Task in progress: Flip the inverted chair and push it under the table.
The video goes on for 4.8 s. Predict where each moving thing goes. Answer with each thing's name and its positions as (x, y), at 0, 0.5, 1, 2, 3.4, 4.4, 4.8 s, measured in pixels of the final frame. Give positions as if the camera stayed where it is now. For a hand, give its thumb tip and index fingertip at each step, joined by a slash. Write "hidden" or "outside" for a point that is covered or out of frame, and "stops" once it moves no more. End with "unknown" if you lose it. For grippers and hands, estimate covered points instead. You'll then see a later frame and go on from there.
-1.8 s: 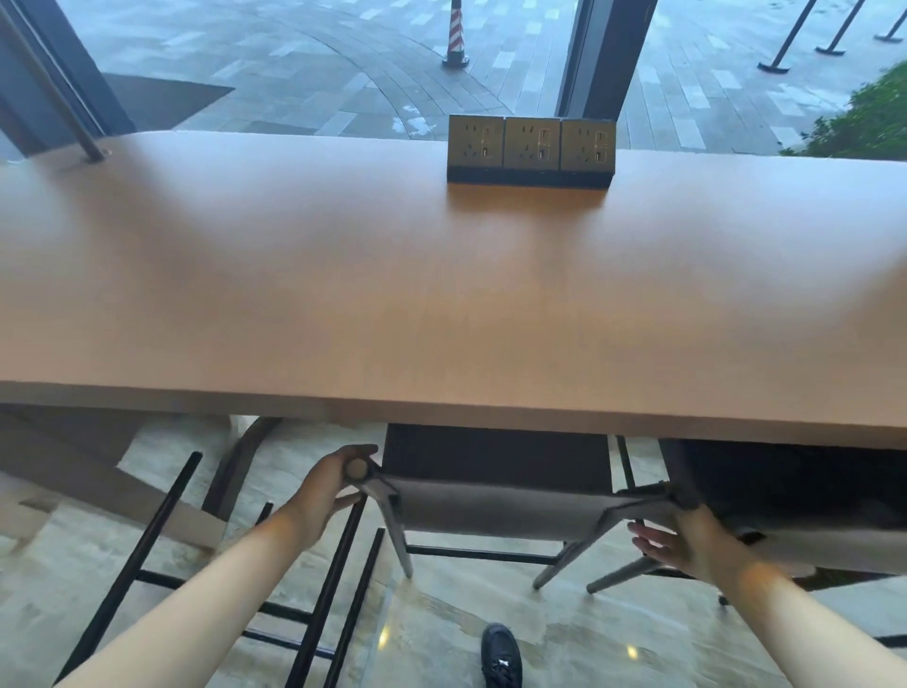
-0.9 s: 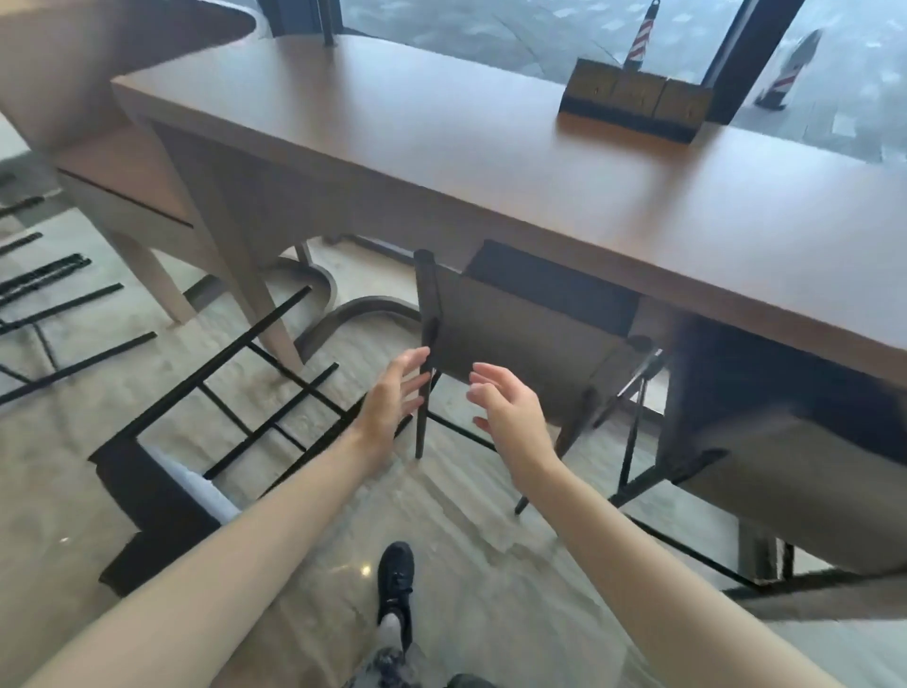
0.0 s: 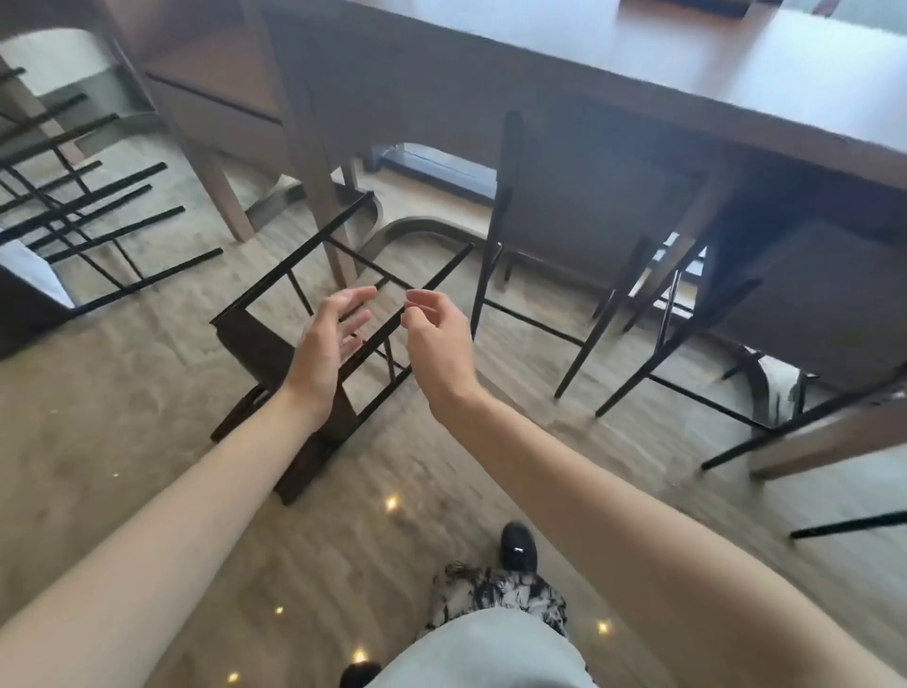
left hand: (344, 293)/(382, 285) (89, 378)/(144, 367) (3, 290)/(60, 291) (44, 244)/(68, 260) (198, 417)/(201, 416) (214, 408)/(204, 412) (182, 358)/(170, 361)
right hand: (413, 308)/(405, 292) (214, 386)/(211, 365) (134, 313)/(132, 298) (113, 299)/(105, 286) (244, 470)/(259, 477) (284, 468)/(285, 479) (274, 422)/(275, 438)

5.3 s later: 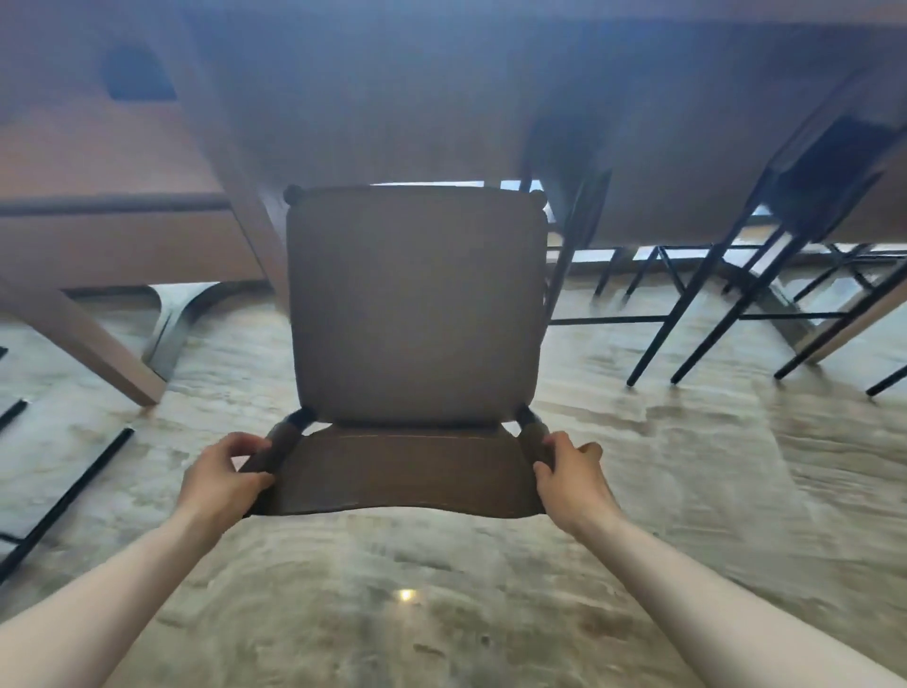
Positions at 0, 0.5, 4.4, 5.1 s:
left hand: (267, 473)/(267, 446) (263, 287)/(278, 279) (341, 160)/(338, 192) (313, 149)/(325, 141)
right hand: (544, 451)/(543, 438) (548, 283)/(539, 287) (492, 135)/(515, 165) (531, 123)/(524, 123)

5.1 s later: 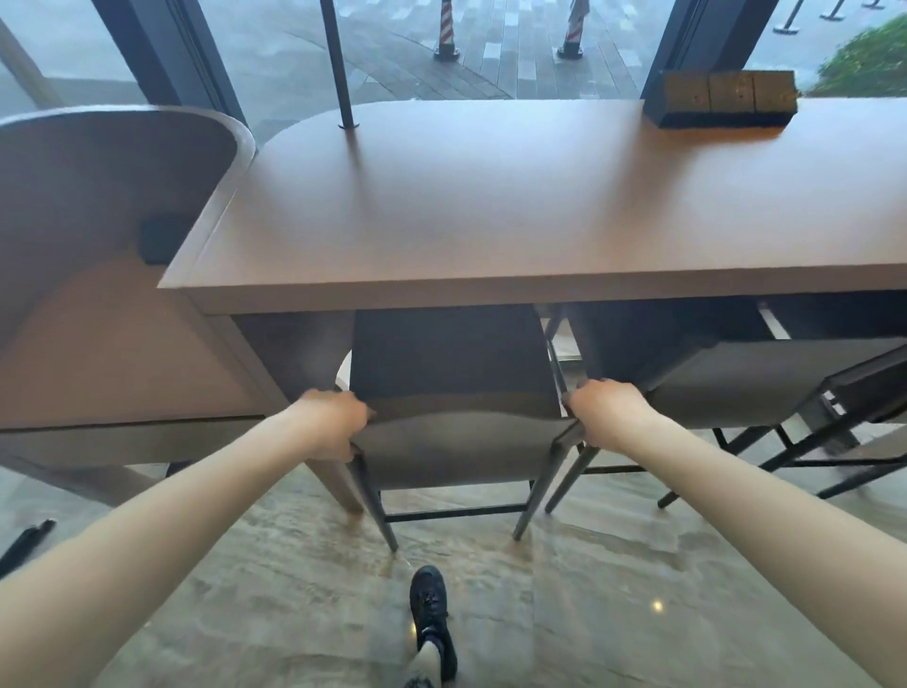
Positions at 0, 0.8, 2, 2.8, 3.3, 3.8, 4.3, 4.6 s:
left hand: (360, 455)/(370, 420) (323, 426)/(328, 418) (298, 399)/(306, 394) (304, 400)/(320, 394) (382, 416)/(368, 381) (250, 475)/(269, 444) outside/(53, 627) outside
right hand: (588, 422)/(578, 407) (614, 403)/(602, 404) (590, 403)/(572, 404) (604, 394)/(584, 398) (546, 396)/(537, 386) (314, 434)/(318, 400) (96, 658)/(113, 588) outside

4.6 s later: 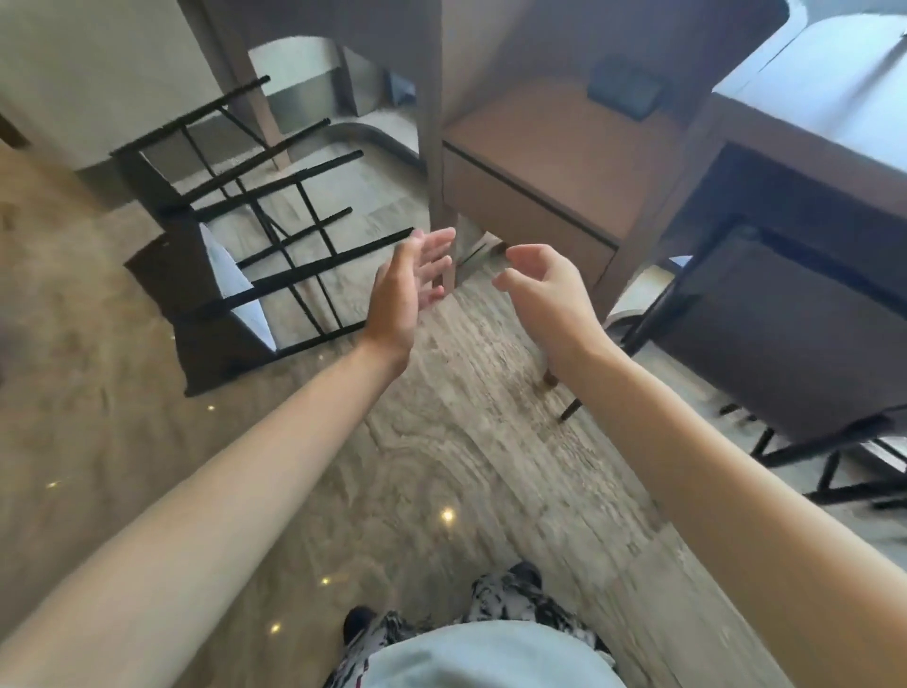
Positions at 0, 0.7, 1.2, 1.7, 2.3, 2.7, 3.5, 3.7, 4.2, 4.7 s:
left hand: (415, 234)/(457, 230) outside outside outside outside outside outside outside outside (28, 208)/(51, 206)
right hand: (501, 274)/(505, 247) (17, 282)/(35, 257) outside outside outside outside outside outside outside (33, 251)/(47, 251)

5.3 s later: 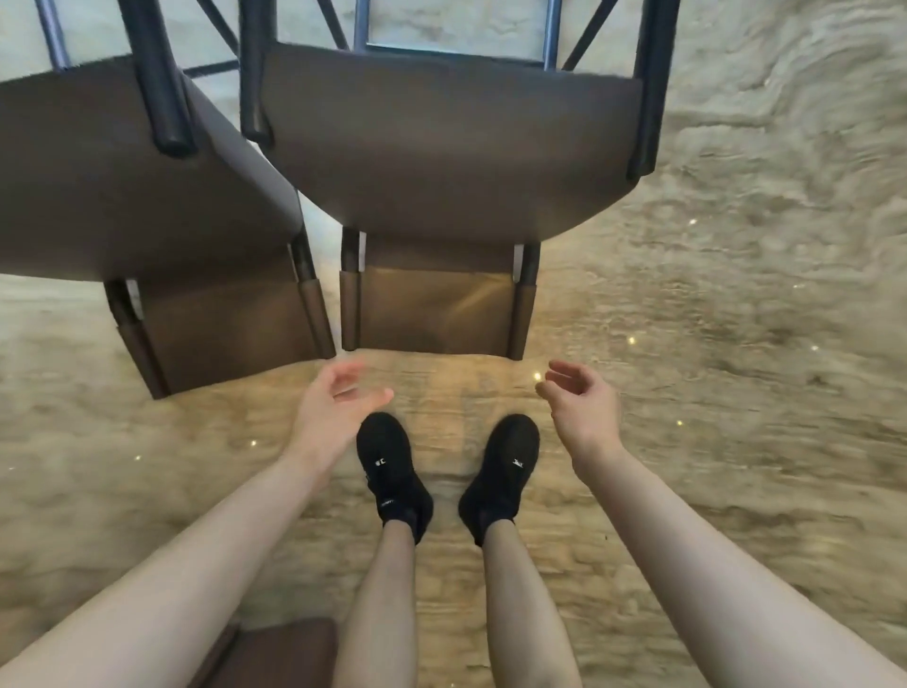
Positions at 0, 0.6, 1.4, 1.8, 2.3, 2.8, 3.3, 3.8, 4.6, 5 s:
left hand: (392, 388)/(370, 363) (380, 330)/(357, 320) (362, 322)/(347, 325) (337, 329)/(312, 342) (360, 415)/(322, 431) (298, 402)/(264, 422) (315, 103)/(292, 233) unknown
right hand: (540, 383)/(547, 363) (513, 339)/(532, 337) (550, 340)/(560, 349) (653, 359)/(675, 367) (901, 406)/(898, 416) outside unknown

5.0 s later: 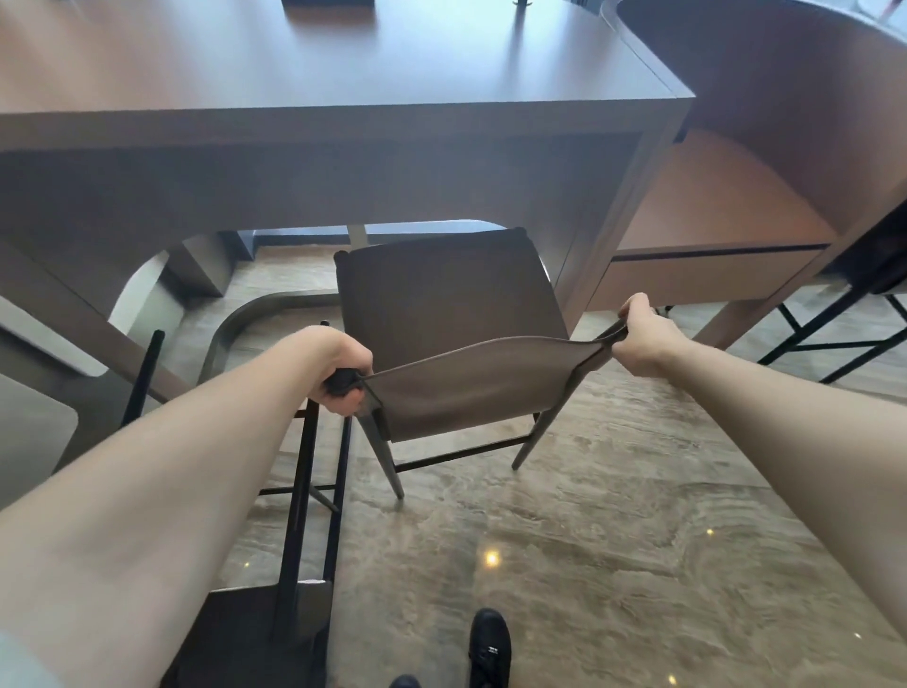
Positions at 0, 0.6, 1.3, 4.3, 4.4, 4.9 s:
left hand: (361, 394)/(364, 412) (358, 349)/(356, 369) (383, 340)/(365, 363) (368, 274)/(361, 269) (370, 277)/(362, 275) (368, 269)/(367, 280)
right hand: (626, 345)/(629, 318) (612, 303)/(612, 277) (568, 276)/(597, 293) (528, 256)/(527, 252) (532, 257)/(531, 252) (532, 259)/(538, 275)

